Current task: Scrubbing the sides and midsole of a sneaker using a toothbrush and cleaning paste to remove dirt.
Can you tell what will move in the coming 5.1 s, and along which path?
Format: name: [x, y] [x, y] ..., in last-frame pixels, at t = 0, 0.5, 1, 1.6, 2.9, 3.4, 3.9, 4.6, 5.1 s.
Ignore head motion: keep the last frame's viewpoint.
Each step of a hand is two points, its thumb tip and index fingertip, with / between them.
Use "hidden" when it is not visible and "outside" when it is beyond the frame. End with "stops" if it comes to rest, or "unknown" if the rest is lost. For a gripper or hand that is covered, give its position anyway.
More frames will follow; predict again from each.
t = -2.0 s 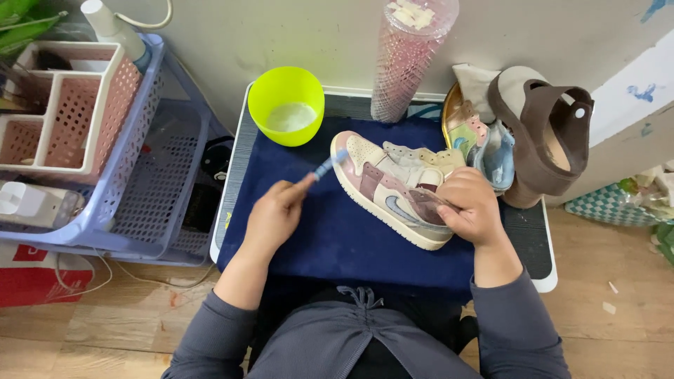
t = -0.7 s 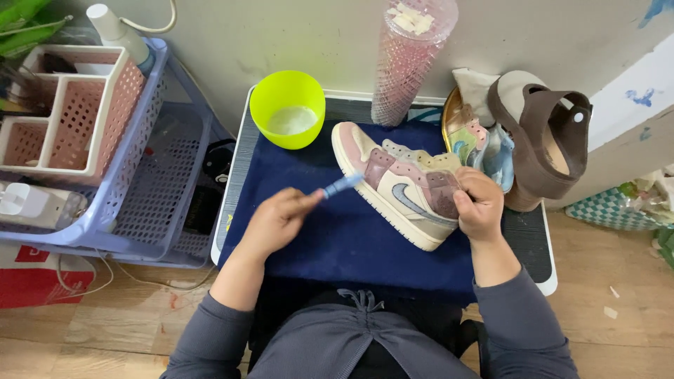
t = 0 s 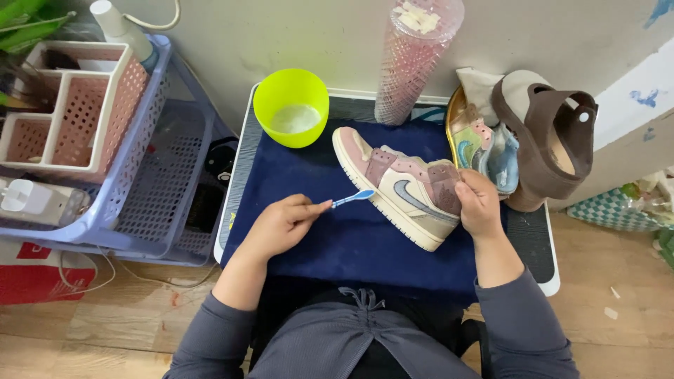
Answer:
blue and white toothbrush: [348, 199] hidden hidden hidden hidden hidden hidden [272, 108] [269, 112]
left hand: [317, 215]/[332, 206] [273, 110]/[275, 113] [276, 101]/[276, 101] [283, 98]/[282, 99] [284, 105]/[282, 102] [281, 100]/[280, 100] [281, 96]/[281, 102] [247, 146]/[261, 125] [244, 153]/[255, 128]

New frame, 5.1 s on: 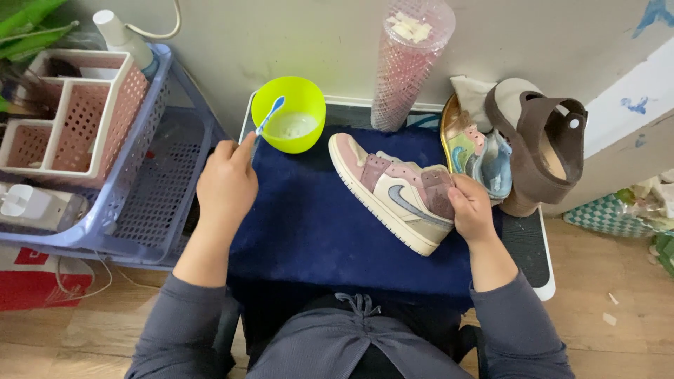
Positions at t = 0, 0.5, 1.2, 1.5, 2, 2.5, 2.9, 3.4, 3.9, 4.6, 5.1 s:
blue and white toothbrush: [266, 119] [341, 197] [328, 195] [338, 210] [329, 192] [362, 221] [324, 179] [337, 193] [322, 185] [359, 192] [346, 176]
left hand: [242, 159]/[252, 134] [305, 226]/[325, 207] [299, 229]/[314, 208] [306, 237]/[324, 219] [298, 225]/[312, 205] [323, 244]/[342, 227] [296, 214]/[310, 194] [310, 222]/[323, 206] [301, 213]/[311, 186] [319, 226]/[343, 198] [311, 216]/[333, 185]

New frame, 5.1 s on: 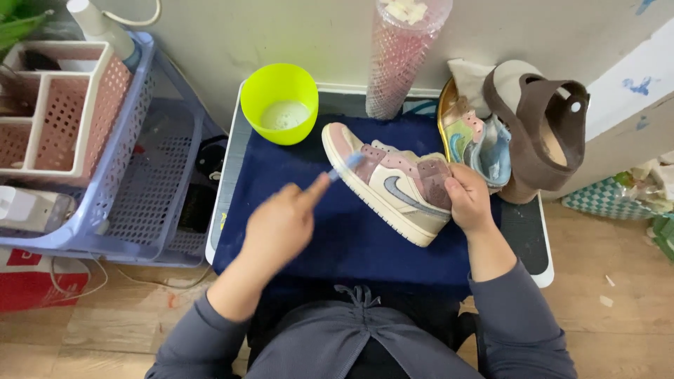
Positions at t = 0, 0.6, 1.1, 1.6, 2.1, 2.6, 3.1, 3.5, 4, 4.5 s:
blue and white toothbrush: [340, 168] [321, 173] [335, 195] [357, 208] [333, 187] [363, 216] [338, 181] [272, 112] [272, 99] [273, 85]
left hand: [306, 210]/[328, 178] [293, 216]/[309, 185] [304, 231]/[322, 207] [317, 233]/[341, 213] [300, 221]/[320, 196] [323, 238]/[346, 221] [306, 220]/[326, 192] [251, 143]/[254, 134] [268, 114]/[269, 112] [241, 112]/[261, 95]
right hand: [449, 176]/[453, 192] [448, 175]/[449, 190] [449, 174]/[449, 190] [445, 166]/[439, 185] [444, 164]/[427, 173] [441, 164]/[429, 172] [443, 166]/[428, 171] [443, 165]/[433, 178] stops

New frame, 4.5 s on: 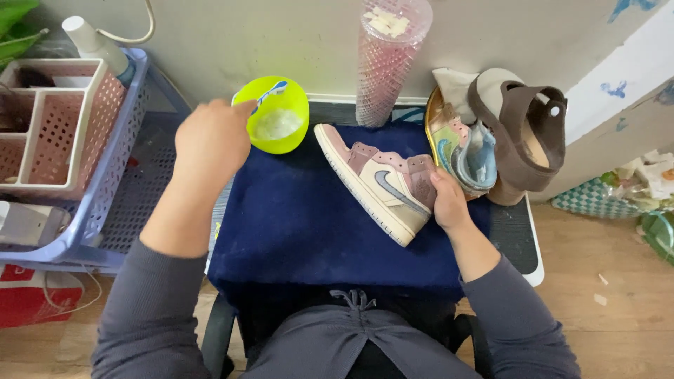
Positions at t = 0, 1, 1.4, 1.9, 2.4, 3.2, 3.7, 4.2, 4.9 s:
blue and white toothbrush: [264, 97] [336, 199] [330, 192] [358, 214] [322, 183] [362, 228] [346, 203] [316, 165] [309, 159]
left hand: [233, 123]/[252, 106] [298, 229]/[319, 209] [299, 230]/[315, 206] [318, 243]/[340, 223] [292, 220]/[308, 196] [328, 257]/[347, 239] [310, 238]/[330, 214] [290, 201]/[305, 183] [283, 195]/[296, 173]

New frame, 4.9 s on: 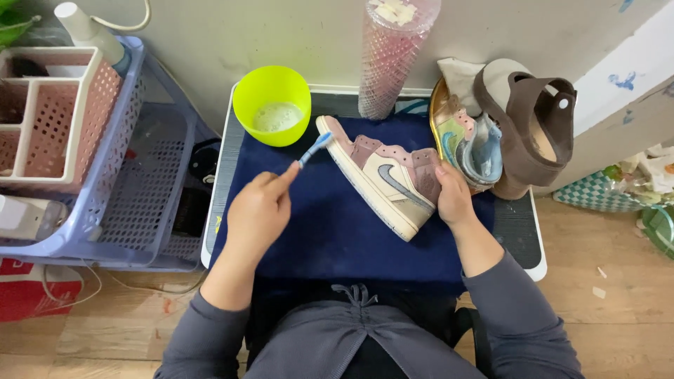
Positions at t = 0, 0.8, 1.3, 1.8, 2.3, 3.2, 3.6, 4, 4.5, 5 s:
blue and white toothbrush: [311, 153] [365, 220] [336, 181] [375, 219] [353, 206] [361, 193] [375, 201] [358, 173] [373, 183] [267, 102]
left hand: [284, 189]/[298, 167] [328, 248]/[347, 232] [308, 222]/[324, 196] [335, 249]/[357, 228] [322, 240]/[338, 220] [328, 230]/[347, 207] [335, 231]/[353, 209] [332, 215]/[346, 191] [344, 226]/[359, 205] [243, 116]/[245, 113]
right hand: [436, 163]/[428, 177] [429, 174]/[421, 188] [424, 191]/[426, 203] stops

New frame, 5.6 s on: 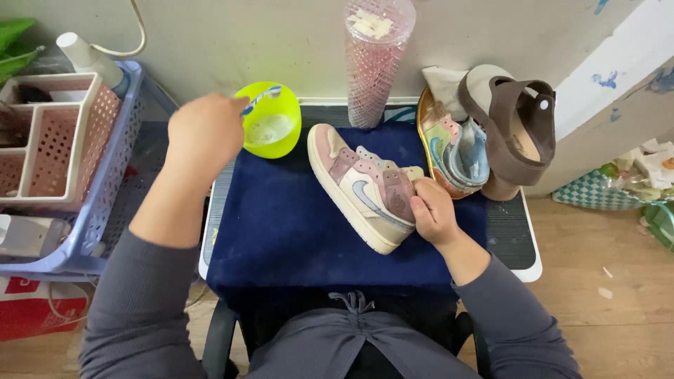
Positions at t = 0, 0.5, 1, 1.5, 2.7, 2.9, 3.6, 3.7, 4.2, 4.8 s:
blue and white toothbrush: [257, 100] [245, 131] [357, 189] [344, 180] [324, 161] [332, 172] [324, 186] [327, 191] [325, 187] [342, 176]
left hand: [233, 117]/[242, 113] [227, 168]/[236, 144] [331, 225]/[344, 208] [322, 221]/[332, 196] [302, 205]/[317, 180] [307, 211]/[321, 187] [297, 225]/[310, 201] [300, 226]/[316, 205] [300, 228]/[313, 207] [321, 217]/[331, 196]

